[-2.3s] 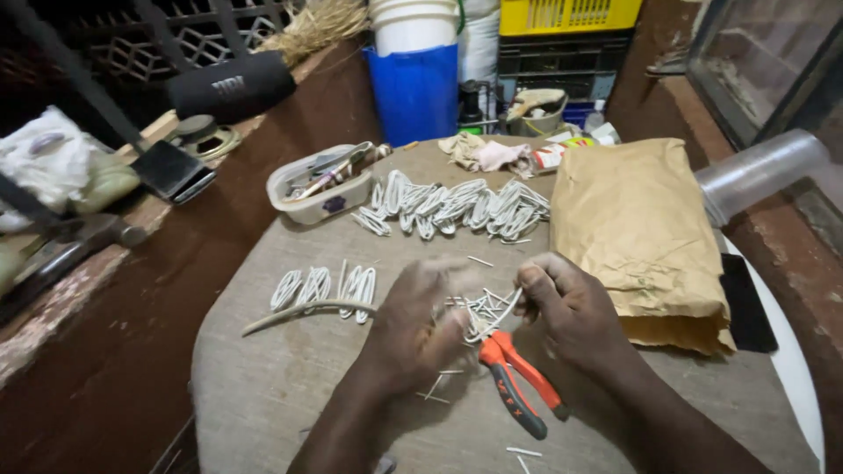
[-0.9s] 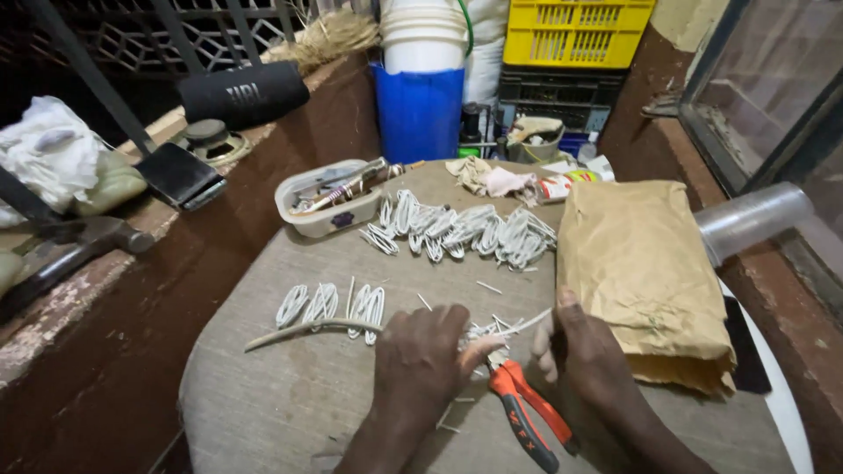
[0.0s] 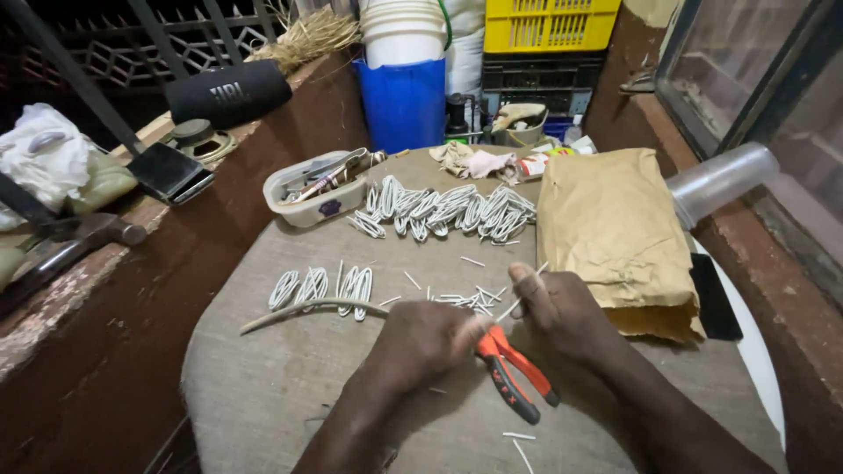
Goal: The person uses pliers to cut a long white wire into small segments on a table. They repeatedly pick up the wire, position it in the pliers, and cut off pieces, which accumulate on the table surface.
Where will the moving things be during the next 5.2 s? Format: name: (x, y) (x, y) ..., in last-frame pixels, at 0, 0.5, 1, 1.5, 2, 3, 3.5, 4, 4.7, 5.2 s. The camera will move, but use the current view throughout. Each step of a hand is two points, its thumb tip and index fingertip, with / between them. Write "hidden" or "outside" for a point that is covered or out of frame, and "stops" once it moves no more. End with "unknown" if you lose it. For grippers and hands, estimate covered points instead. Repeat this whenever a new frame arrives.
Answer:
long white wire: (504, 313) (499, 335) (514, 327) (499, 295) (465, 281) (472, 300) (500, 314) (531, 317) (540, 291) (464, 257)
left hand: (490, 324)/(461, 342) (449, 296)/(460, 304) (503, 360)/(469, 349) (486, 327)/(433, 310) (449, 296)/(410, 312) (442, 310)/(456, 320) (486, 322)/(488, 372) (527, 370)/(505, 361) (510, 349)/(497, 356) (407, 285)/(426, 287)
right hand: (517, 271)/(533, 320) (547, 222)/(521, 260) (565, 212)/(540, 218) (574, 219)/(551, 218) (537, 234)/(521, 231) (509, 228)/(492, 233) (523, 226)/(507, 227) (549, 218)/(536, 239) (633, 209)/(611, 202) (549, 226)/(521, 236)

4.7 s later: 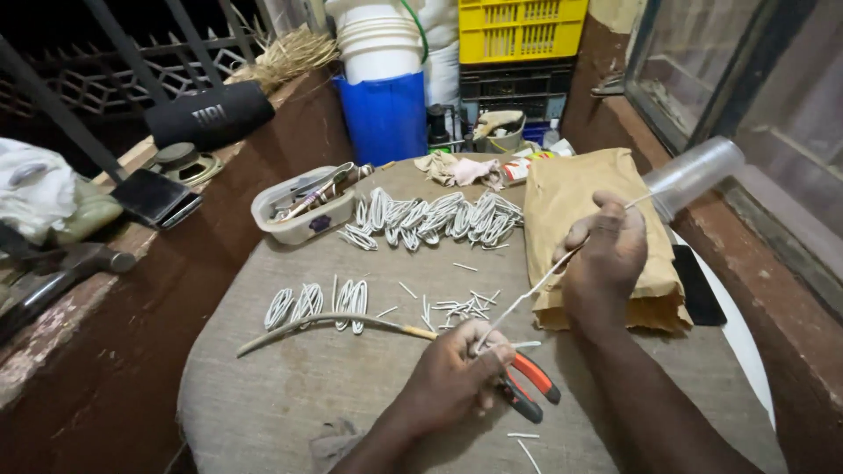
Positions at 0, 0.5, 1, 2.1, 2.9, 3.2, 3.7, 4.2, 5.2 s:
long white wire: (532, 291) (456, 262) (460, 283) (529, 269) (520, 307) (539, 293) (569, 305) (568, 302) (536, 292)
left hand: (507, 349)/(495, 356) (403, 294)/(422, 294) (368, 293)/(406, 340) (465, 316)/(438, 352) (493, 341)/(490, 357) (520, 410)/(528, 367) (536, 395)/(479, 366) (528, 404)/(514, 386) (482, 354)/(494, 302)
right hand: (613, 207)/(593, 202) (536, 228)/(510, 239) (524, 234)/(501, 233) (587, 199)/(567, 198) (536, 215)/(506, 225) (536, 211)/(516, 241) (593, 202)/(579, 216) (615, 194)/(591, 212) (638, 207)/(610, 240)

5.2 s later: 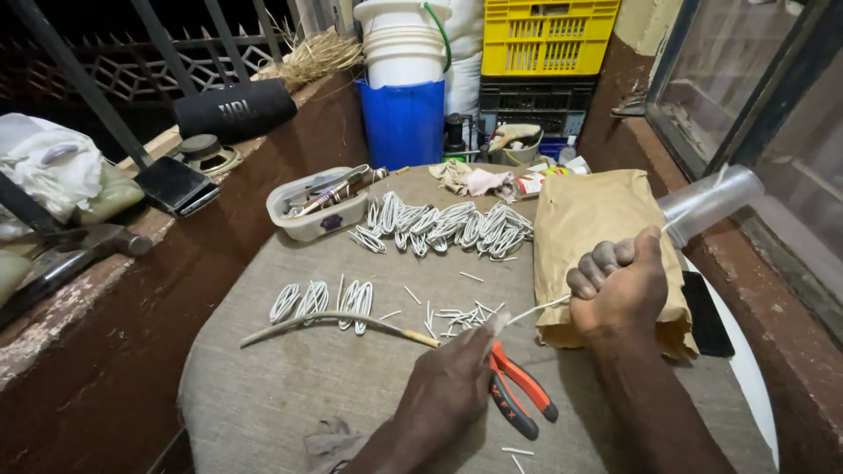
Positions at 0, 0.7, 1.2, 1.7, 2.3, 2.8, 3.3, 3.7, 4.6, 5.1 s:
orange and black pliers: (502, 370) (502, 370) (493, 374) (476, 355) (487, 313) (474, 316) (473, 314) (467, 313) (477, 313) (475, 303)
long white wire: (547, 305) (462, 279) (357, 343) (364, 359) (350, 351) (331, 351) (330, 353) (325, 347) (341, 370) (337, 361)
left hand: (487, 364)/(503, 313) (382, 314)/(384, 291) (417, 320)/(426, 288) (425, 328)/(430, 293) (422, 321)/(435, 284) (432, 307)/(432, 297) (437, 299)/(435, 290) (438, 305)/(440, 280) (433, 309)/(441, 284) (432, 297)/(427, 282)
right hand: (656, 228)/(625, 260) (538, 242)/(514, 247) (495, 386)/(522, 358) (494, 365)/(521, 370) (502, 330)/(520, 342) (481, 334)/(488, 331) (470, 336)/(470, 313) (457, 331)/(470, 346) (466, 335)/(468, 324) (460, 320)/(476, 335)

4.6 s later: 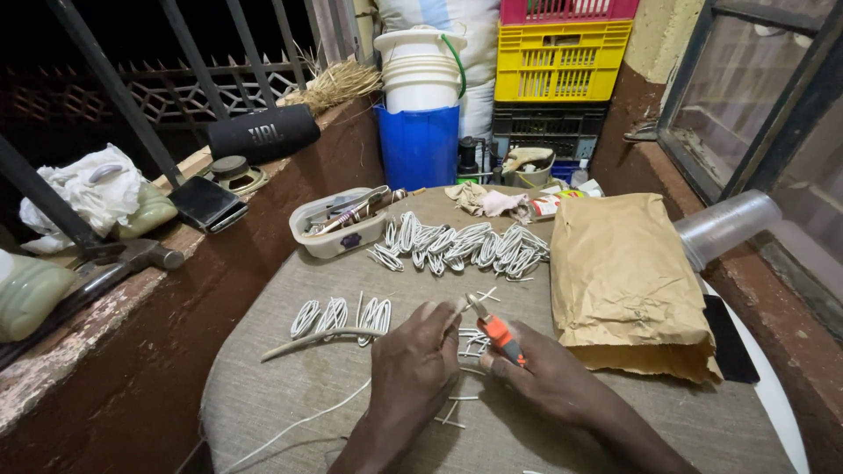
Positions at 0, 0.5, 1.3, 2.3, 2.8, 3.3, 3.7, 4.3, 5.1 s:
orange and black pliers: (501, 336) (498, 328) (509, 338) (505, 332) (497, 334) (504, 334) (516, 342) (502, 347) (515, 324)
long white wire: (358, 391) (354, 381) (358, 384) (364, 368) (357, 360) (358, 365) (361, 368) (368, 378) (354, 352)
left hand: (450, 331)/(458, 306) (449, 320)/(443, 304) (448, 330)/(447, 307) (457, 323)/(451, 315) (455, 320)/(458, 305) (455, 323)/(458, 313) (452, 329)/(447, 311) (454, 325)/(454, 327) (444, 322)/(440, 326)
right hand: (482, 358)/(484, 347) (477, 343)/(492, 358) (507, 359)/(515, 368) (481, 345)/(502, 354) (475, 347)/(488, 371) (483, 348)/(487, 401) (500, 357)/(521, 385) (489, 367)/(500, 377) (493, 337)/(497, 334)

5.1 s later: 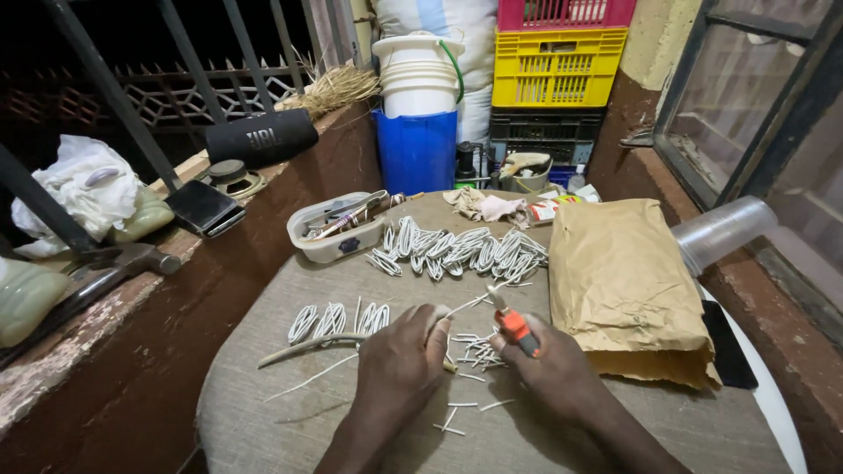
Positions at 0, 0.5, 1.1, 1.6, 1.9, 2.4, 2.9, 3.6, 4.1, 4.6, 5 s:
orange and black pliers: (515, 328) (499, 340) (499, 352) (501, 342) (508, 331) (509, 341) (500, 352) (503, 338) (504, 339) (502, 352) (501, 351)
long white wire: (353, 357) (365, 350) (362, 360) (363, 358) (355, 353) (355, 370) (364, 370) (360, 387) (465, 311) stops
left hand: (444, 326)/(440, 330) (449, 322)/(463, 315) (456, 336)/(450, 320) (458, 337)/(452, 323) (453, 330)/(450, 322) (446, 328)/(448, 323) (460, 347)/(456, 323) (453, 343)/(448, 324) (451, 324)/(458, 323) (453, 329)/(447, 317) (454, 336)/(447, 321)
right hand: (493, 342)/(497, 338) (484, 351)/(486, 387) (483, 368)/(479, 371) (481, 355)/(486, 363) (487, 344)/(491, 345) (489, 356)/(512, 376) (481, 368)/(476, 368) (482, 347)/(486, 351) (487, 343)/(482, 379) (486, 365)/(492, 374) (482, 365)/(488, 374)

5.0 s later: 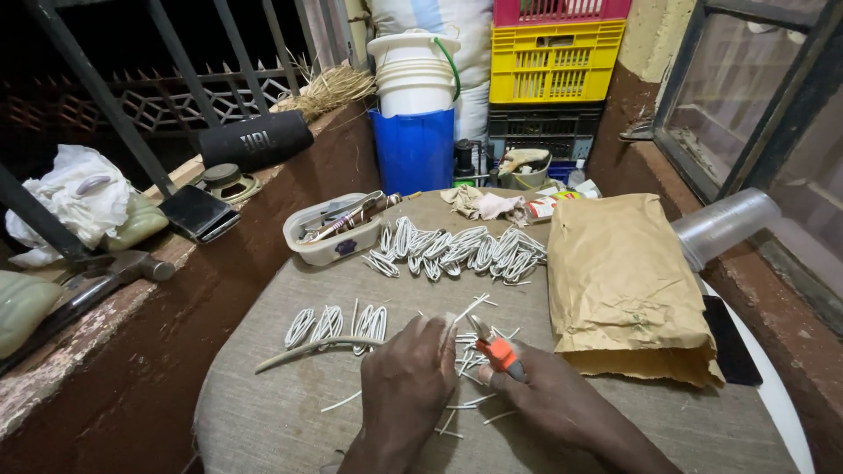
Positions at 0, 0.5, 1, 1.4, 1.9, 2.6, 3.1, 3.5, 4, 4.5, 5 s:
orange and black pliers: (499, 354) (498, 353) (508, 338) (500, 345) (494, 344) (490, 351) (489, 351) (496, 349) (496, 340) (514, 347) (504, 350)
left hand: (451, 340)/(443, 324) (456, 347)/(453, 330) (449, 335)/(451, 327) (443, 330)/(456, 318) (432, 321)/(443, 311) (446, 333)/(443, 324) (450, 344)/(447, 338) (448, 342)/(452, 327) (455, 327)/(438, 346) (454, 331)/(464, 326) (455, 331)/(452, 334)
right hand: (480, 369)/(486, 378) (479, 369)/(482, 369) (484, 344)/(501, 368) (485, 344)/(483, 393) (487, 375)/(501, 380) (487, 381)/(499, 389) (483, 376)/(487, 380) (479, 372)/(495, 379) (472, 352)/(495, 395) (505, 367)/(501, 378) (495, 370)/(495, 377)

